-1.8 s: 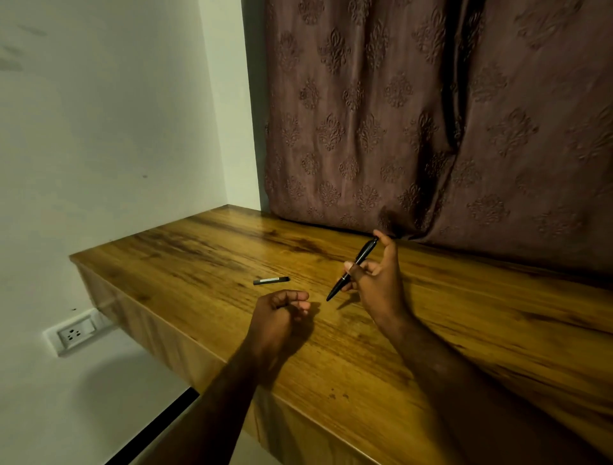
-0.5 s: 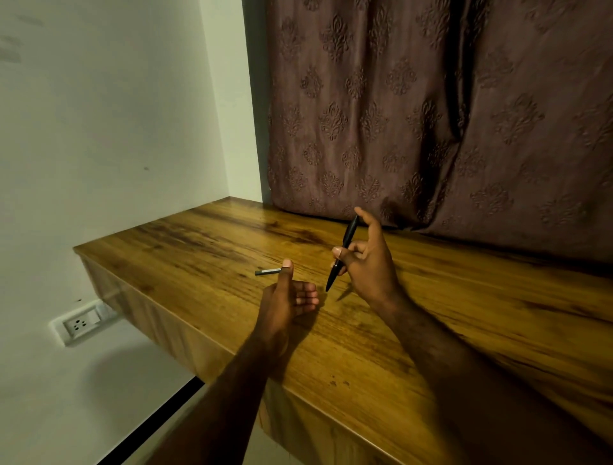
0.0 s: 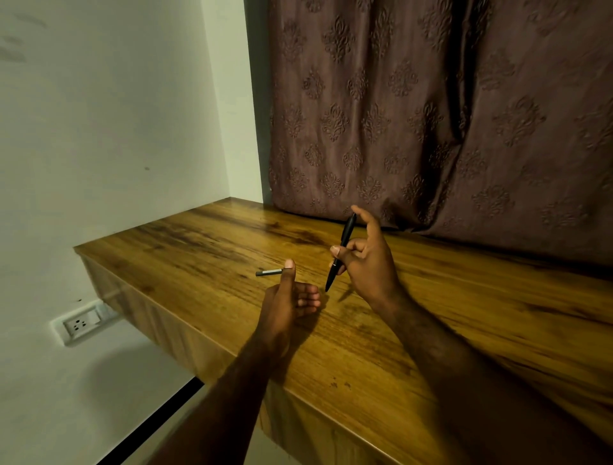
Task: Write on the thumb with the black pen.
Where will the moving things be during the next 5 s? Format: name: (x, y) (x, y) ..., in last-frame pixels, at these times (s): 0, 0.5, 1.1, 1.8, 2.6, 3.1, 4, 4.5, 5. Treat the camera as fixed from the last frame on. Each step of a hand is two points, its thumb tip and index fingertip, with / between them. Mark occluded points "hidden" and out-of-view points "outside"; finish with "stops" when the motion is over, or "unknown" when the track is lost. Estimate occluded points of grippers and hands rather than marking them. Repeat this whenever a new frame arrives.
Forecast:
black pen: (340, 252) (339, 253) (342, 250) (341, 248) (341, 246) (339, 248) (364, 255) (371, 257) (369, 260)
right hand: (334, 246)/(354, 203) (332, 245)/(353, 202) (337, 243)/(356, 201) (334, 243)/(354, 197) (335, 239)/(353, 194) (332, 241)/(346, 197) (389, 213)/(370, 251) (393, 214)/(379, 254) (389, 215)/(376, 254)

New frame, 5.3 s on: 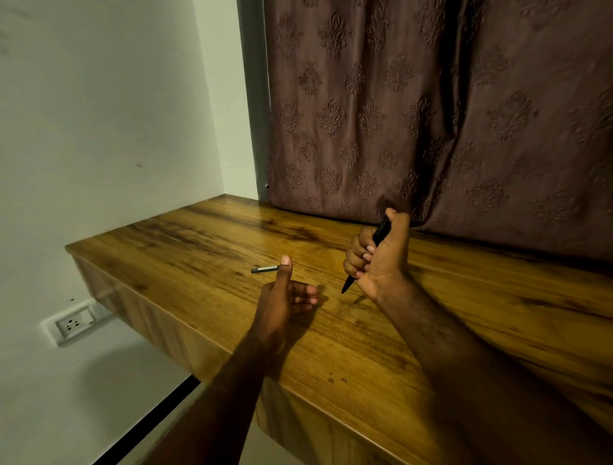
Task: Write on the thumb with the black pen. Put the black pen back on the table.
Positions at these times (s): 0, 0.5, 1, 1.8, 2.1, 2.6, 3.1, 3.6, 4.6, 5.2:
black pen: (366, 254) (366, 253) (365, 257) (368, 254) (369, 254) (364, 253) (363, 253) (362, 258) (350, 264) (343, 266)
left hand: (287, 261)/(316, 292) (288, 259)/(317, 290) (289, 261)/(316, 293) (289, 260)/(317, 291) (289, 261)/(316, 291) (290, 261)/(317, 292) (304, 265)/(332, 305) (298, 264)/(334, 306) (291, 263)/(332, 305) (292, 262)/(329, 303)
right hand: (386, 209)/(373, 250) (384, 207)/(371, 250) (383, 209)/(372, 250) (391, 208)/(376, 248) (394, 209)/(378, 248) (385, 207)/(371, 249) (390, 205)/(369, 252) (384, 214)/(371, 252) (372, 221)/(358, 261) (336, 231)/(339, 266)

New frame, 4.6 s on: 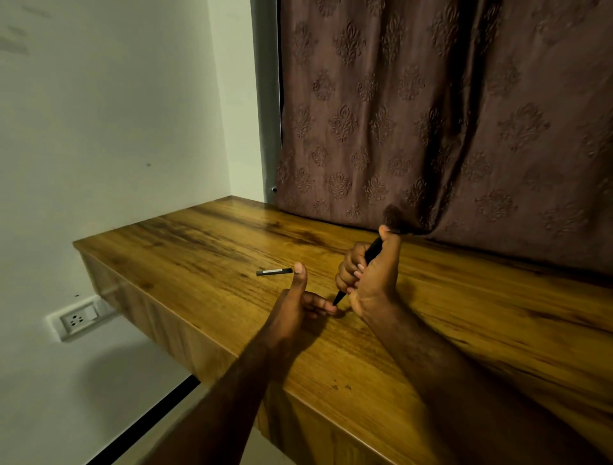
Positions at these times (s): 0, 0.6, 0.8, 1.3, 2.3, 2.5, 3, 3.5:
black pen: (357, 270) (351, 272) (350, 267) (343, 270) (287, 277) (285, 279) (281, 280) (278, 280)
left hand: (298, 267)/(337, 311) (299, 266)/(335, 308) (314, 279)/(332, 303) (303, 282)/(308, 289) (252, 283)/(250, 284) (247, 284)/(248, 284) (243, 279)/(246, 278) (240, 270)/(243, 276)
right hand: (380, 228)/(366, 268) (345, 237)/(347, 272) (344, 258)/(339, 272) (344, 270)/(342, 267) (304, 276)/(299, 270) (302, 274)/(298, 272) (299, 275)/(295, 270) (300, 265)/(304, 259)

